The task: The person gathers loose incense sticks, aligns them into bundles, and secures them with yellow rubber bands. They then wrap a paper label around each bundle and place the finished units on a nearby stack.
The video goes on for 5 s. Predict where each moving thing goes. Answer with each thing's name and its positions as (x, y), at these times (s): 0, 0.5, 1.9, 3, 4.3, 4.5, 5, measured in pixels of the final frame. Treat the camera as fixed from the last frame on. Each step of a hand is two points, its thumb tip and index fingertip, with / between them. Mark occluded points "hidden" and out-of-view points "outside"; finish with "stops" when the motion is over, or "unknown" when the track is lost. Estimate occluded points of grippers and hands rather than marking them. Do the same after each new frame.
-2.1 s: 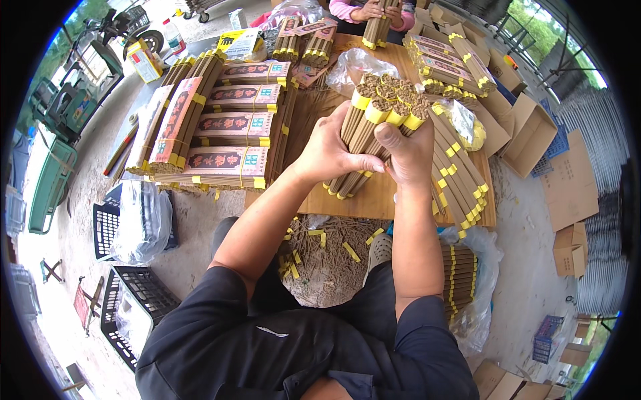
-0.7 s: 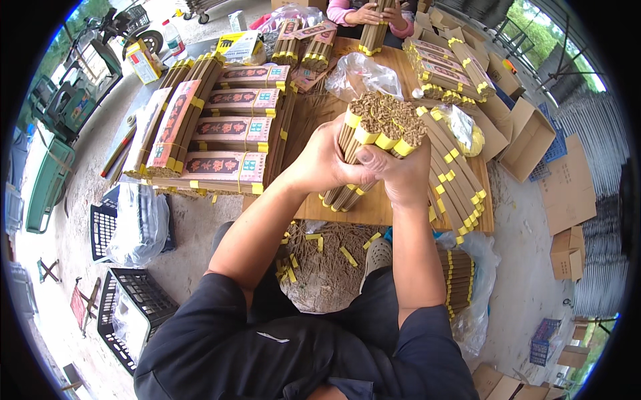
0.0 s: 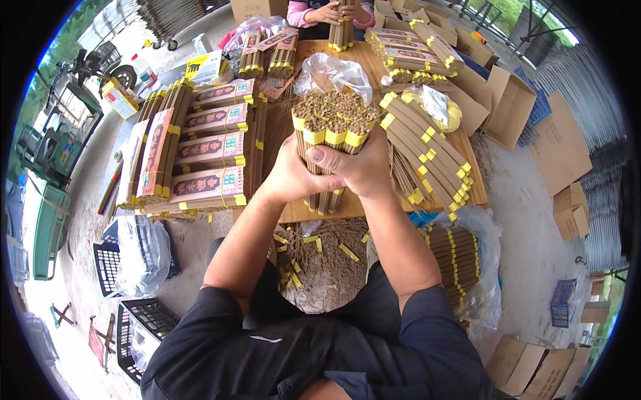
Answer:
bundle of yellow-banded incense sticks: (330, 155) (326, 263) (312, 207) (316, 218) (322, 234) (324, 233) (324, 199)
thin yellow rubber band: hidden hidden (358, 87) (328, 147) (307, 138) (328, 194) (311, 155)
left hand: (345, 180)/(336, 130) (343, 280)/(355, 243) (289, 174)/(321, 160) (292, 184)/(329, 163) (315, 218)/(354, 196) (318, 215)/(354, 196) (324, 161)/(329, 156)
right hand: (312, 151)/(321, 111) (334, 236)/(343, 225) (359, 87)/(363, 88) (333, 144)/(334, 142) (314, 167)/(308, 140) (296, 138)/(303, 127) (334, 200)/(336, 184)

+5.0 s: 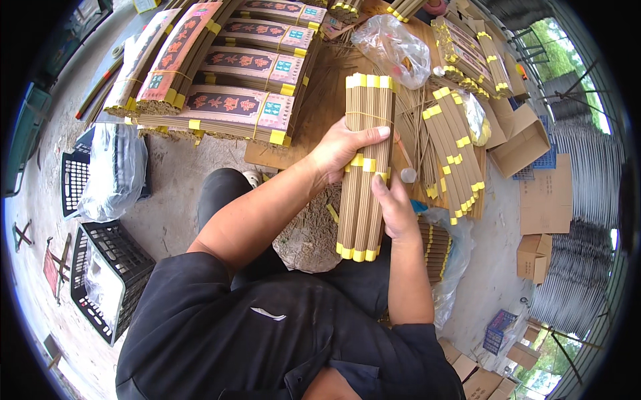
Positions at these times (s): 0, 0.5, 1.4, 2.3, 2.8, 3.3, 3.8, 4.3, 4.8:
bundle of yellow-banded incense sticks: (365, 166) (355, 171) (354, 173) (364, 122) stops
left hand: (387, 130)/(386, 125) (389, 115)/(381, 106) (346, 77)/(375, 91) (368, 108)/(349, 89) (362, 133)/(347, 111) stops
right hand: (380, 172)/(375, 153) (344, 196)/(352, 167) (352, 203)/(345, 174) (378, 125)/(376, 131) (364, 192)/(370, 191) (371, 187)/(373, 189) (372, 187)/(367, 196) (370, 189)/(366, 194) (374, 189)/(377, 202)

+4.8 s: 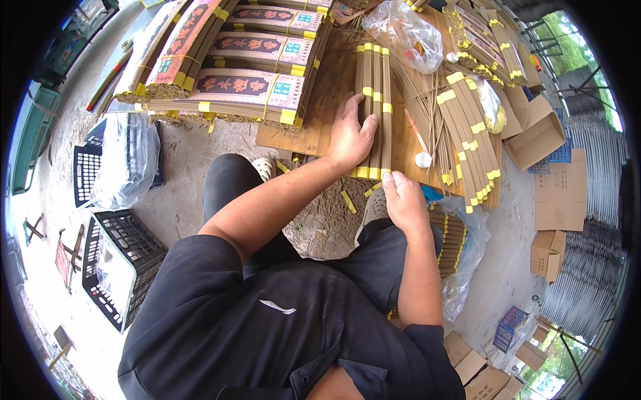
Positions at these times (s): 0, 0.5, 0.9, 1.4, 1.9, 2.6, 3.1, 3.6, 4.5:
left hand: (373, 117)/(359, 97) (372, 118)/(356, 94) (367, 123)/(353, 102) (371, 127)/(354, 100) (361, 119)/(342, 102) (367, 114)/(362, 114) (366, 119)/(360, 109) (361, 122)/(348, 115) (359, 149)/(340, 129)
right hand: (388, 173)/(390, 186) (403, 146)/(405, 157) (386, 138)/(390, 143) (376, 137)/(380, 139) (379, 113)/(381, 135) (385, 105)/(366, 115) (377, 109)/(372, 120) (372, 127)/(367, 120) (368, 139)/(369, 130)

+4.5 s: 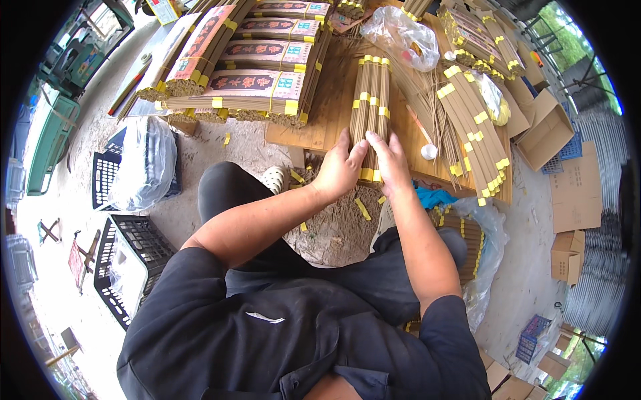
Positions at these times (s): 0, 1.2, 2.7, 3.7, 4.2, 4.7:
bundle of yellow-banded incense sticks: (371, 110) (373, 109) (364, 99) (372, 111) stops
pink printed paper label: hidden hidden outside (374, 122) (374, 131) (374, 132)
left hand: (364, 143)/(346, 128) (380, 159)/(347, 135) (382, 158)/(373, 140) (364, 140)/(353, 122) (365, 148)/(352, 135) (363, 152)/(351, 136)
right hand: (372, 132)/(373, 126) (378, 128)/(393, 141) outside (389, 144)/(394, 140) (383, 154)/(390, 145) (383, 158)/(391, 148)

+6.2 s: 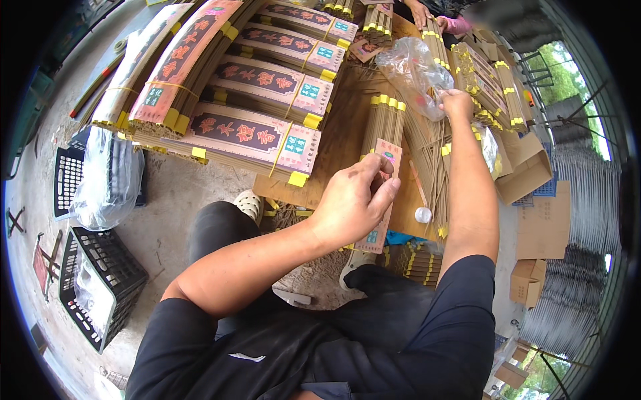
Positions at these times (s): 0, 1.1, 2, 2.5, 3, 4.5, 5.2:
bundle of yellow-banded incense sticks: (381, 165) (381, 165) (377, 170) (378, 166) (379, 171) (278, 47) (257, 45)
pink printed paper label: (380, 195) (381, 198) (376, 193) (377, 191) (383, 194) (267, 53) (244, 51)
thin yellow rubber band: hidden (355, 277) (369, 220) (370, 214) hidden (251, 78) (232, 81)
left hand: (394, 182)/(384, 175) (339, 287)/(330, 286) (345, 211)/(343, 205) (358, 205)/(339, 212) (381, 226)/(374, 219) (310, 180)/(317, 177) (358, 223)/(361, 223)
right hand: (440, 91)/(441, 94) (413, 264)/(389, 252) (396, 213)/(381, 215) (395, 202)/(381, 206) (390, 185)/(373, 190) (280, 36)/(293, 54) (358, 113)/(368, 100)

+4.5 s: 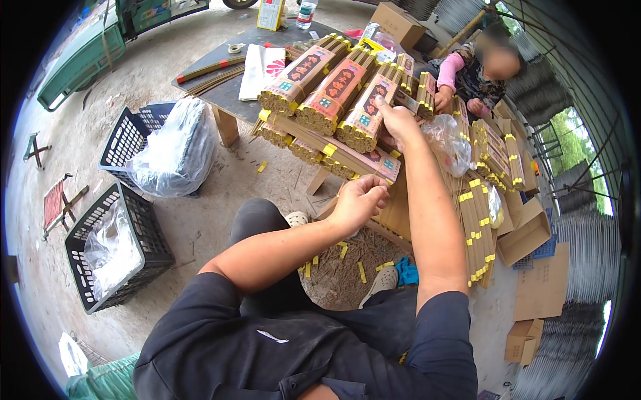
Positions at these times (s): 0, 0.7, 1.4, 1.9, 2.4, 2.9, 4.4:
bunch of yellow-banded incense sticks: (477, 228) (477, 228) (471, 223) (473, 224) (475, 225) (499, 204) (481, 192)
left hand: (386, 188)/(389, 189) (405, 228)/(406, 230) (468, 247)/(465, 250) (477, 230)/(467, 234) (481, 222)/(476, 226) (494, 208)/(489, 197) (471, 203)/(472, 163)
right hand: (376, 99)/(375, 112) (417, 154)/(420, 150) (485, 220)/(491, 225) (476, 224)/(478, 224) (481, 219)/(476, 222) (501, 209)/(498, 201) (477, 192)/(484, 178)

